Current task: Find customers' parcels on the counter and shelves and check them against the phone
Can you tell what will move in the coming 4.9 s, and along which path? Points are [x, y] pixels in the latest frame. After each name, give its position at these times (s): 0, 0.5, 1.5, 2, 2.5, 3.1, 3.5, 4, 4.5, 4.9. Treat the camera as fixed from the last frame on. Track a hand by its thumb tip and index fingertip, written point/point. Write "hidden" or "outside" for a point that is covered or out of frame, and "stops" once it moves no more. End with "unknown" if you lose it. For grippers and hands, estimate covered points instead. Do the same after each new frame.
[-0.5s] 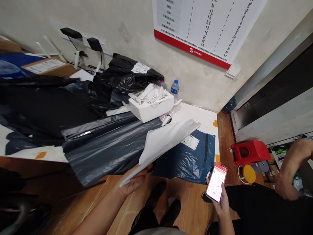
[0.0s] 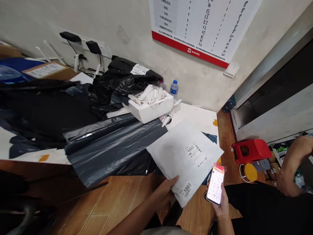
smartphone: [216, 185] [217, 197] [208, 171] [208, 163] [204, 147] [204, 150] [204, 151] [204, 151] [210, 173] [214, 178]
white plastic mailer: [185, 157] [182, 148] [178, 134] [158, 130] [135, 139] [135, 141] [135, 141] [135, 141] [134, 140] [151, 141]
dark blue plastic mailer: [210, 139] [207, 137] [202, 133] [199, 148] [157, 164] [155, 167] [155, 167] [155, 167] [168, 152] [182, 146]
small cardboard box with red tape: hidden [194, 155] [194, 155] [190, 153] [187, 151] [190, 151] [190, 151] [189, 149] [203, 147] [203, 147]
right hand: [220, 182]/[217, 176] [225, 194]/[215, 187] [207, 170]/[205, 166] [201, 167]/[208, 158] [193, 153]/[208, 146] [195, 154]/[208, 150] [195, 154]/[208, 150] [194, 154]/[207, 149] [215, 170]/[212, 164] [221, 176]/[216, 170]

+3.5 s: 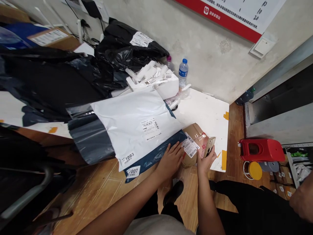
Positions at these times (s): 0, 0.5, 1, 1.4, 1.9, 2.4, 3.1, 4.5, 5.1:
smartphone: [209, 147] [209, 146] [213, 174] [217, 183] [216, 199] [199, 183] [173, 159] [181, 147] [184, 152]
white plastic mailer: [136, 124] [136, 124] [134, 123] [149, 129] [175, 139] [166, 134] [162, 131] [165, 116] [165, 120]
dark blue plastic mailer: [154, 155] [154, 155] [169, 142] [183, 142] [161, 190] stops
small cardboard box with red tape: [193, 144] [193, 142] [209, 142] stops
left hand: [181, 156]/[184, 148] [186, 157]/[186, 145] [152, 154]/[159, 142] [157, 150]/[169, 139] [150, 158]/[147, 151] [151, 148]/[147, 144] [160, 165]/[157, 151] [140, 130]/[153, 120] [148, 143]/[161, 136]
right hand: [199, 148]/[213, 146] [198, 148]/[213, 145] [220, 173]/[217, 163] [226, 184]/[221, 173] [228, 193]/[212, 185] unknown

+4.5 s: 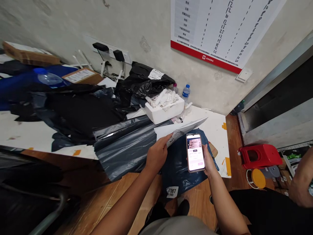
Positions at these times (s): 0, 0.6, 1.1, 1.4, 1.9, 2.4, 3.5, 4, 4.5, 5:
smartphone: [195, 153] [200, 156] [224, 184] [207, 172] [202, 165] [202, 165] [243, 201] [235, 205] [224, 211] outside
white plastic mailer: [179, 130] [179, 133] [179, 136] [163, 129] [165, 130] [165, 130] [203, 140] [194, 145] [207, 139] [220, 165]
dark blue plastic mailer: [180, 166] [180, 166] [199, 145] [184, 130] [186, 131] [187, 132] [224, 158] [208, 173] [202, 171] [208, 233]
left hand: [165, 142]/[171, 134] [169, 153]/[178, 146] [176, 156]/[181, 149] [165, 138]/[168, 135] [166, 141]/[170, 139] [166, 141]/[171, 139] [201, 167]/[207, 159] [188, 145]/[182, 140] [213, 158]/[212, 150] outside
right hand: [204, 143]/[194, 144] [212, 148]/[200, 148] [239, 177]/[226, 171] [219, 161]/[206, 161] [211, 153]/[200, 154] [211, 153]/[199, 156] [262, 194]/[238, 181] unknown

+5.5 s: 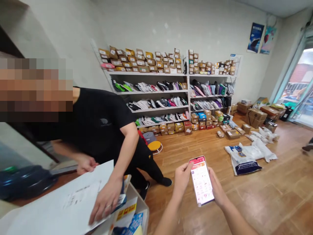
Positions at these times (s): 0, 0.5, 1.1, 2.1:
smartphone: [202, 180] [210, 182] [191, 184] [180, 191]
left hand: [194, 162]/[196, 167] [211, 204]/[206, 175] [186, 200]/[184, 176] [173, 217]/[174, 182]
right hand: [211, 171]/[200, 169] [222, 174]/[209, 173] [195, 190]/[193, 174] [182, 197]/[181, 181]

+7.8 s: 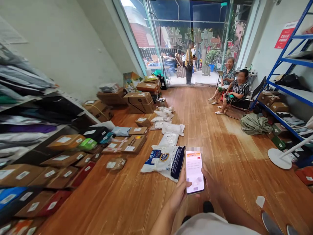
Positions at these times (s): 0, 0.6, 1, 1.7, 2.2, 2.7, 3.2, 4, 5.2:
left hand: [190, 182]/[188, 161] [191, 191]/[188, 165] [192, 189]/[185, 164] [186, 192]/[186, 164] [189, 199]/[184, 165] [191, 198]/[188, 169] [189, 199]/[187, 168] [188, 198]/[186, 166] [186, 195]/[185, 164]
right hand: [201, 168]/[194, 166] [200, 181]/[194, 168] [196, 184]/[192, 169] [191, 187]/[191, 171] [193, 183]/[190, 169] [189, 167]/[195, 160] [193, 165]/[194, 162] [194, 168]/[193, 162] [202, 190]/[202, 168]

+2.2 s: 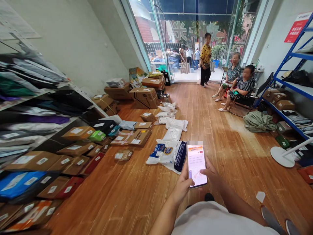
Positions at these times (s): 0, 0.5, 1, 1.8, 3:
right hand: [198, 171]/[195, 159] [194, 157]/[199, 151] [198, 155]/[199, 152] [199, 157]/[197, 152] [206, 177]/[206, 158]

